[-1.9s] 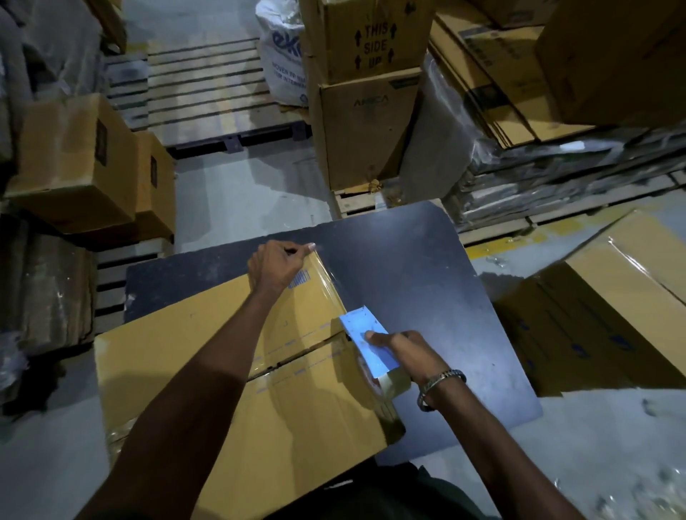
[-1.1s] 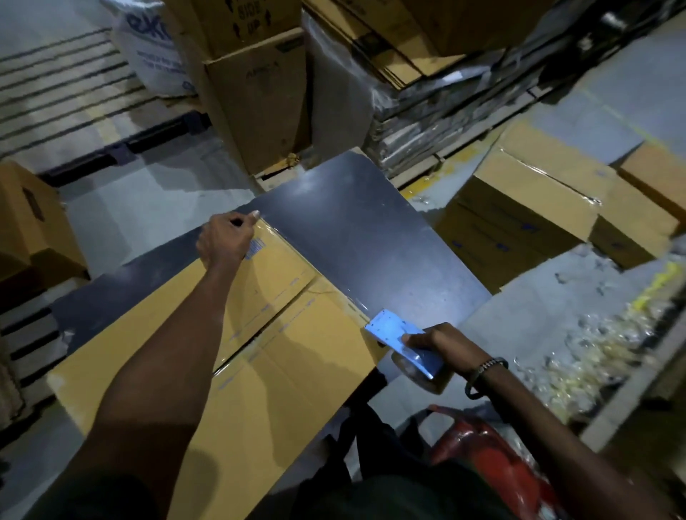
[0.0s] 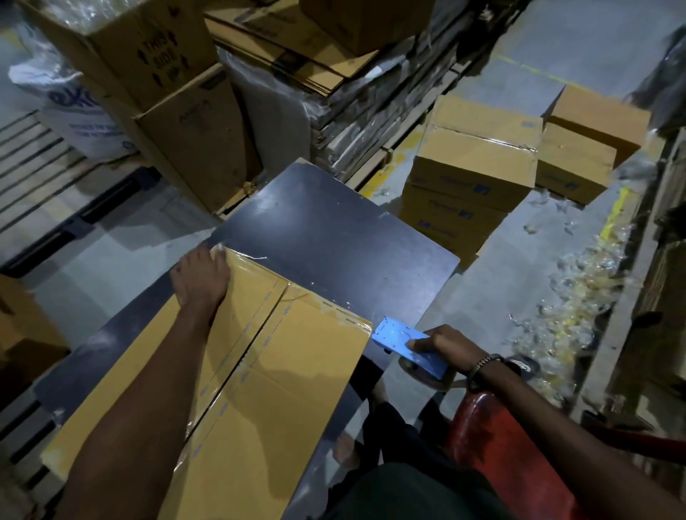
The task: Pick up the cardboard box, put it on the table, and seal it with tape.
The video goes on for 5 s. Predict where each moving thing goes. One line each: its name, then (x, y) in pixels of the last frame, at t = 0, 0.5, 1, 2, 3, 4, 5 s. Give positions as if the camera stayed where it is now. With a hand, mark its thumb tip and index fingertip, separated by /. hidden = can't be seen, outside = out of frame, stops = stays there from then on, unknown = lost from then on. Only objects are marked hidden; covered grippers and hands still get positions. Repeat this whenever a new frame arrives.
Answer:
cardboard box with small blue stamp: (220, 391) (224, 387) (229, 385) (233, 387) (222, 408) (216, 394) (219, 388)
blue tape dispenser: (412, 350) (413, 352) (413, 361) (406, 290) (400, 297) stops
left hand: (216, 246)/(203, 253) (347, 302)/(324, 276) (366, 312)/(330, 278) (382, 326)/(337, 284) (334, 325)/(305, 302) (274, 323)/(246, 306) (271, 322)/(240, 307)
right hand: (409, 343)/(420, 354) (406, 343)/(413, 355) (415, 345)/(407, 355) (393, 300)/(403, 301) (348, 316)/(354, 327) (273, 285)/(285, 269) (211, 261)/(238, 261)

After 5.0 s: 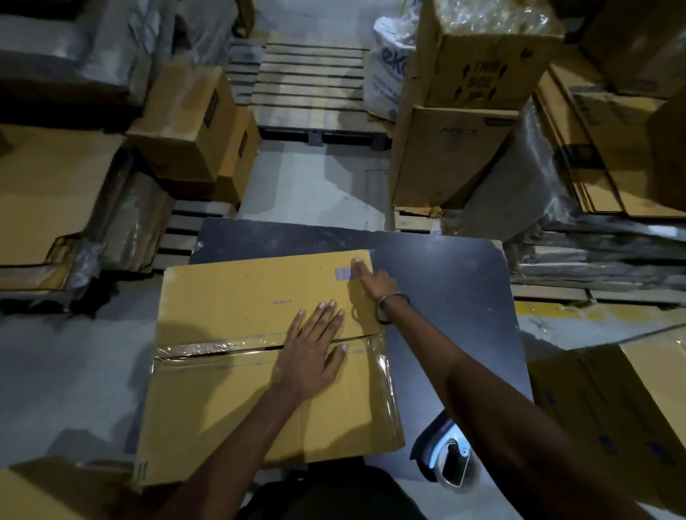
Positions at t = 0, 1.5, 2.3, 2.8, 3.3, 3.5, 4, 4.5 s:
cardboard box with small blue stamp: (268, 354) (325, 305) (330, 312) (326, 315) (326, 315) (326, 315) (298, 312) (278, 304)
blue tape dispenser: (448, 450) (448, 450) (463, 441) (473, 356) (306, 315) (266, 320) (212, 323) (190, 288)
left hand: (342, 344)/(336, 311) (381, 328)/(376, 298) (406, 367)/(411, 338) (398, 326)/(408, 322) (290, 279)/(310, 284) (251, 289)/(268, 285) (213, 285)/(222, 267) (203, 250)/(189, 208)
right hand: (354, 259)/(370, 272) (411, 281)/(437, 265) (436, 445)/(442, 455) (444, 370)/(453, 380) (308, 341)/(318, 335) (267, 342)/(292, 344) (208, 332)/(211, 331) (192, 290)/(199, 300)

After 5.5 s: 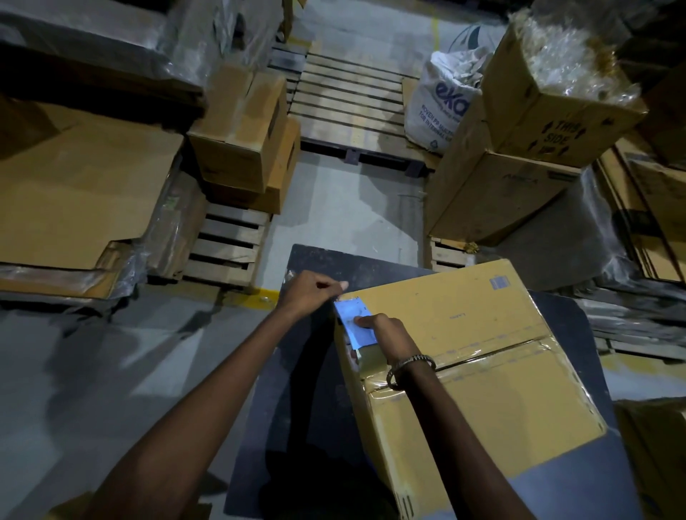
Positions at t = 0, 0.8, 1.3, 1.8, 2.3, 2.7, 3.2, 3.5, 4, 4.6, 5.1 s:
cardboard box with small blue stamp: (466, 370) (470, 380) (469, 384) (485, 392) (491, 397) (492, 399) (492, 405) (497, 410) stops
blue tape dispenser: (358, 328) (365, 358) (376, 392) (393, 431) (410, 473) (417, 496) outside outside outside outside outside
left hand: (347, 287)/(341, 292) (352, 290)/(347, 289) (355, 294)/(347, 292) (363, 312)/(365, 296) (381, 348)/(378, 312) (397, 359)/(389, 322) (409, 380)/(404, 339) (428, 399)/(414, 357) (437, 415)/(423, 365) stops
right hand: (352, 318)/(356, 329) (359, 343)/(366, 356) (373, 381)/(380, 397) (390, 410)/(392, 426) (422, 453)/(415, 425) (411, 467)/(405, 479) outside outside outside outside outside

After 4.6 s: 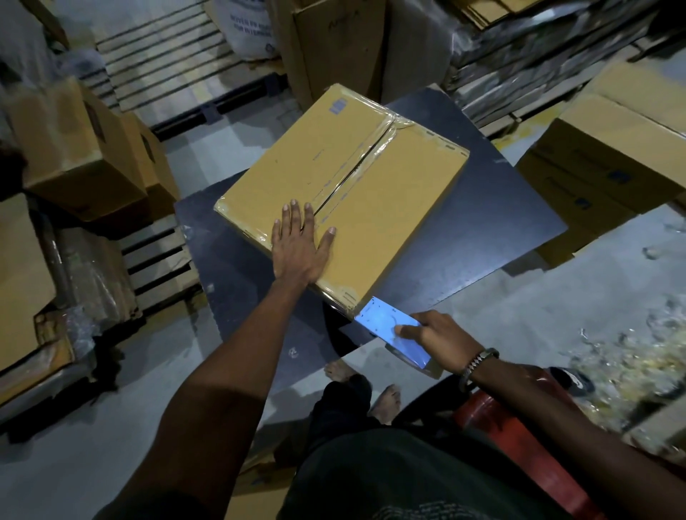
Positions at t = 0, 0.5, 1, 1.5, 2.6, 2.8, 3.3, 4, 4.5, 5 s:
blue tape dispenser: (394, 333) (385, 333) (390, 336) (435, 279) (464, 258) stops
left hand: (330, 229)/(304, 205) (330, 228)/(304, 204) (330, 228)/(305, 205) (330, 228)/(304, 205) (330, 228)/(301, 204) (329, 228)/(301, 205) (330, 228)/(301, 205) (319, 256)/(287, 275) (276, 237)/(248, 253) (256, 217)/(230, 236)
right hand: (396, 325)/(419, 340) (388, 327)/(402, 340) (385, 326)/(384, 332) (434, 290)/(446, 297) (350, 320)/(344, 263) (348, 314)/(345, 266) (341, 314)/(347, 266) (351, 308)/(348, 266) (364, 289)/(348, 263) (313, 234)/(319, 207)

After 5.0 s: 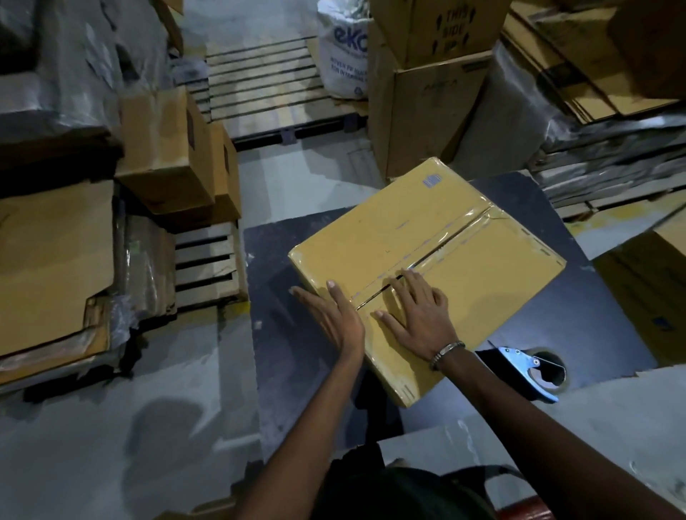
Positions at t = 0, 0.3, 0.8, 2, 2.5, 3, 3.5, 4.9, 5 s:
cardboard box with small blue stamp: (427, 268) (423, 265) (421, 268) (445, 266) (469, 233) outside outside outside outside
left hand: (330, 282)/(297, 289) (325, 277)/(311, 279) (302, 253)/(287, 257) (354, 313)/(335, 328) (380, 244)/(344, 278) (614, 162)/(546, 169) outside (658, 202)/(656, 203) (618, 224)/(615, 222)
right hand: (383, 311)/(394, 282) (383, 308)/(393, 276) (381, 309)/(391, 279) (476, 227)/(490, 213) (509, 193)/(526, 204) outside outside outside (666, 214)/(658, 209)

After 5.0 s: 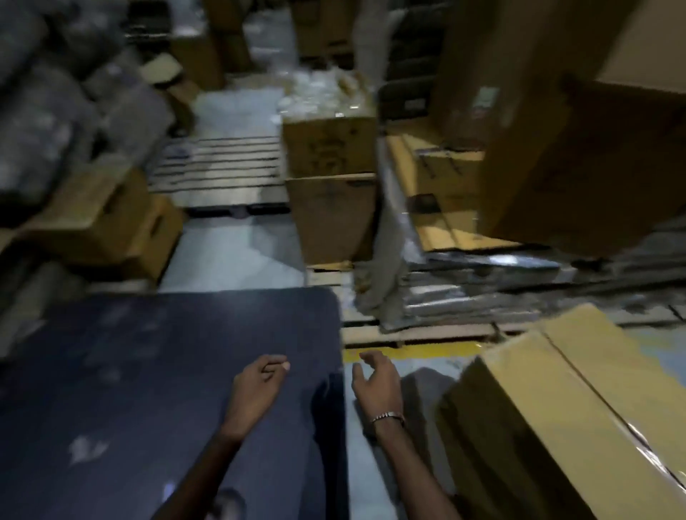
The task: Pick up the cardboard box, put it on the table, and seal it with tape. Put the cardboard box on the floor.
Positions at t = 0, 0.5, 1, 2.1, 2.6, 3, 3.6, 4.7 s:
cardboard box with printed text lines: outside outside outside outside outside outside (74, 365) (77, 364)
left hand: (288, 369)/(288, 366) outside outside outside outside outside outside (57, 399)/(70, 367)
right hand: (356, 366)/(360, 359) (46, 488)/(52, 480) outside outside outside outside (112, 351)/(174, 359) outside

